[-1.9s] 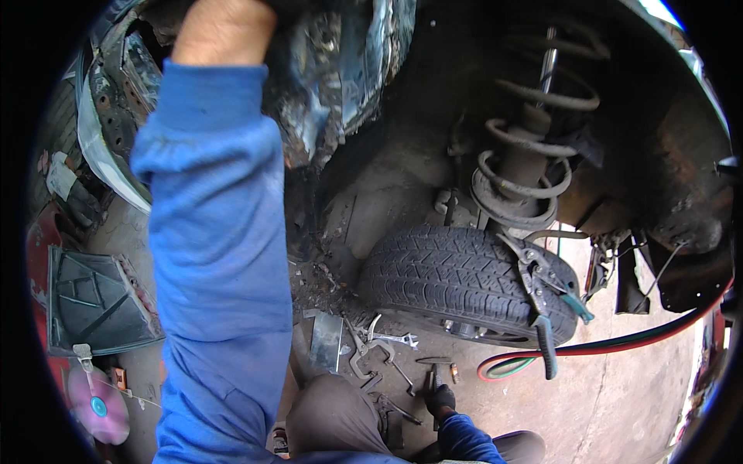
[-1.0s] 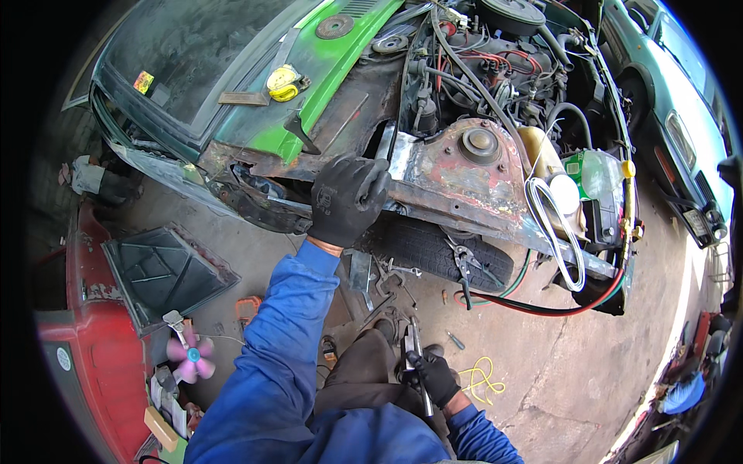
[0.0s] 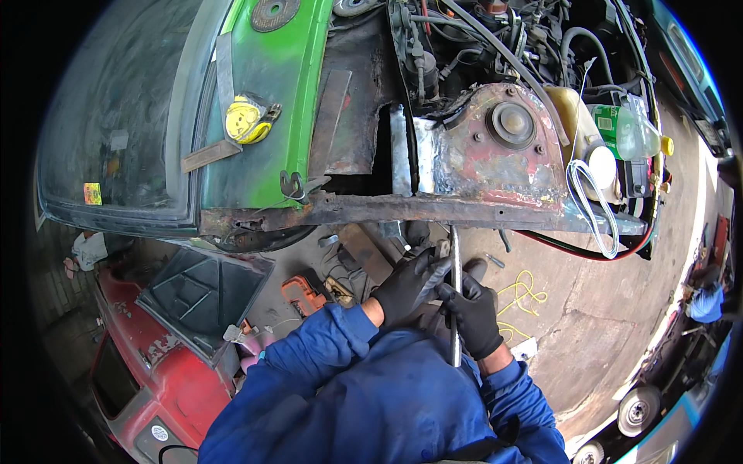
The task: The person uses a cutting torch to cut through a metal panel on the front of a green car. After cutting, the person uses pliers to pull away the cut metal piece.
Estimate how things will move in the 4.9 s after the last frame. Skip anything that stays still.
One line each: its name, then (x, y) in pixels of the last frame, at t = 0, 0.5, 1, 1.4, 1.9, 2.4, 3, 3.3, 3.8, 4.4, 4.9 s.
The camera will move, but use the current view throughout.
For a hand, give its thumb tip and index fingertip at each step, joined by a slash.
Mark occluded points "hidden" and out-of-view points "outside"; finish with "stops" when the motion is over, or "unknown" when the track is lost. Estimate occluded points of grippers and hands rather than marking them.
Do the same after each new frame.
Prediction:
hammer with chrome handle: (456, 276) (480, 285) (474, 283) (463, 271) (450, 244) (436, 243) (435, 239) (429, 243) (428, 245) (441, 231) (446, 236)
flat steel bar with holes: (440, 255) (425, 242) (453, 72) (433, 98) (432, 110) (432, 108) (436, 109) (433, 110) (437, 110) (453, 83) (453, 95)
left hand: (433, 282)/(446, 256) (413, 228)/(428, 212) (461, 82)/(434, 56) (426, 91)/(436, 83) (447, 117)/(437, 80) (439, 119)/(431, 81) (441, 122)/(431, 84) (440, 128)/(425, 94) (443, 124)/(427, 89) (464, 95)/(440, 63) (458, 107)/(441, 70)
right hand: (441, 287)/(443, 293) (470, 303)/(471, 301) (466, 300)/(465, 290) (457, 290)/(454, 282) (456, 233)/(441, 244) (444, 216)/(432, 220) (434, 224)/(427, 226) (430, 224)/(422, 226) (433, 218)/(423, 222) (439, 233)/(430, 236) (450, 226)/(443, 241)

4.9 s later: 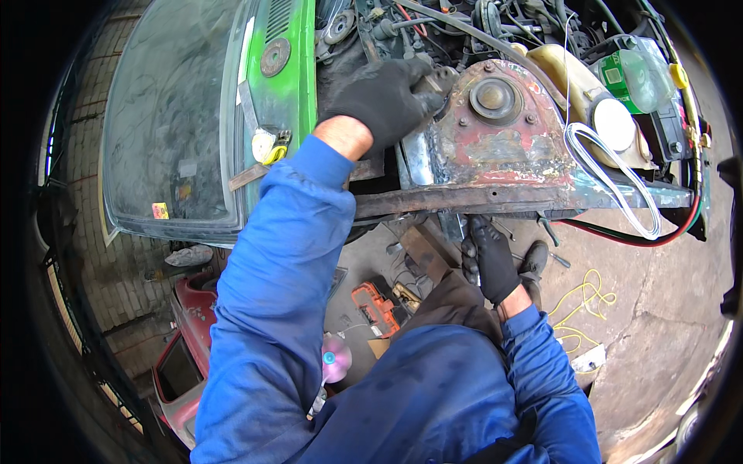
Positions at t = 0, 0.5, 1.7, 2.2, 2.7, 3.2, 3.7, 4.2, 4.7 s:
hammer with chrome handle: (471, 230) (464, 221) (468, 228) (526, 298) (584, 269) (606, 122) (565, 106) (490, 120) (467, 130)
flat steel bar with holes: (437, 88) (443, 100) (449, 103) (440, 279) (478, 237) hidden hidden hidden hidden
left hand: (439, 98)/(423, 68) (446, 112)/(432, 83) (445, 116)/(434, 92) (431, 275)/(456, 237) (462, 232)/(480, 222) (493, 174)/(504, 156) (484, 172)/(495, 153) (471, 179)/(487, 160) (476, 189)/(489, 170)
right hand: (474, 219)/(469, 236) (455, 225)/(457, 236) (454, 244)/(449, 240) (528, 342)/(534, 325) (586, 329)/(593, 309) (606, 216)/(612, 182) (588, 197)/(592, 156) (541, 176)/(511, 121) (527, 174)/(486, 128)

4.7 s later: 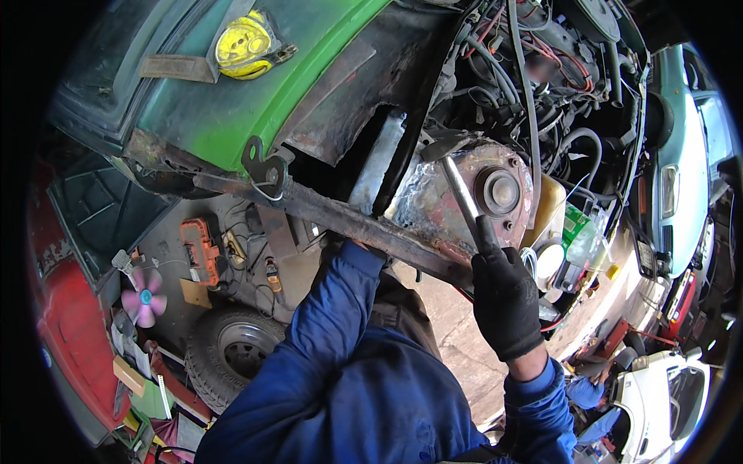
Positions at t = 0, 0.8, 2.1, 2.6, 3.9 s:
hammer with chrome handle: (462, 197) (473, 200) (497, 215) (453, 332) hidden
left hand: (367, 192)/(389, 182) (360, 197)/(382, 185) (397, 205)/(395, 177) (370, 222)/(381, 205) (355, 219)/(373, 173)
right hand: (483, 266)/(488, 219) (480, 272)/(482, 226) (497, 295)/(514, 251) (456, 366)/(467, 340) (364, 268)/(362, 249)

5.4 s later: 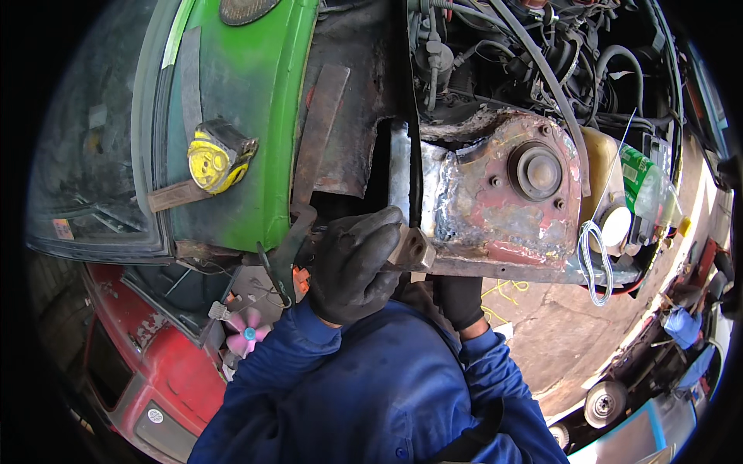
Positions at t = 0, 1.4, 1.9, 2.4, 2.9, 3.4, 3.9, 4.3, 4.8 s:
hammer with chrome handle: hidden (448, 282) (435, 255) (433, 258) (434, 262) (468, 297) (555, 279) (541, 257) (559, 245)
flat steel bar with holes: (407, 249) (457, 141) (452, 142) (454, 141) (457, 138) (400, 217) (376, 215) (377, 222) (385, 221)
left hand: (401, 260)/(395, 224) (442, 160)/(449, 111) (450, 168)/(443, 108) (453, 182)/(442, 120) (447, 172)/(441, 119) (404, 243)/(369, 159) (384, 241)/(352, 176) (388, 248)/(352, 182) (386, 244)/(361, 180)
right hand: (431, 267)/(433, 263) (467, 264)/(453, 279) (438, 255)/(437, 270) (432, 272)/(437, 282) (432, 276)/(434, 285) (477, 346)/(476, 322) (545, 351)/(557, 318) (551, 319)/(563, 288) (582, 291)/(601, 265)

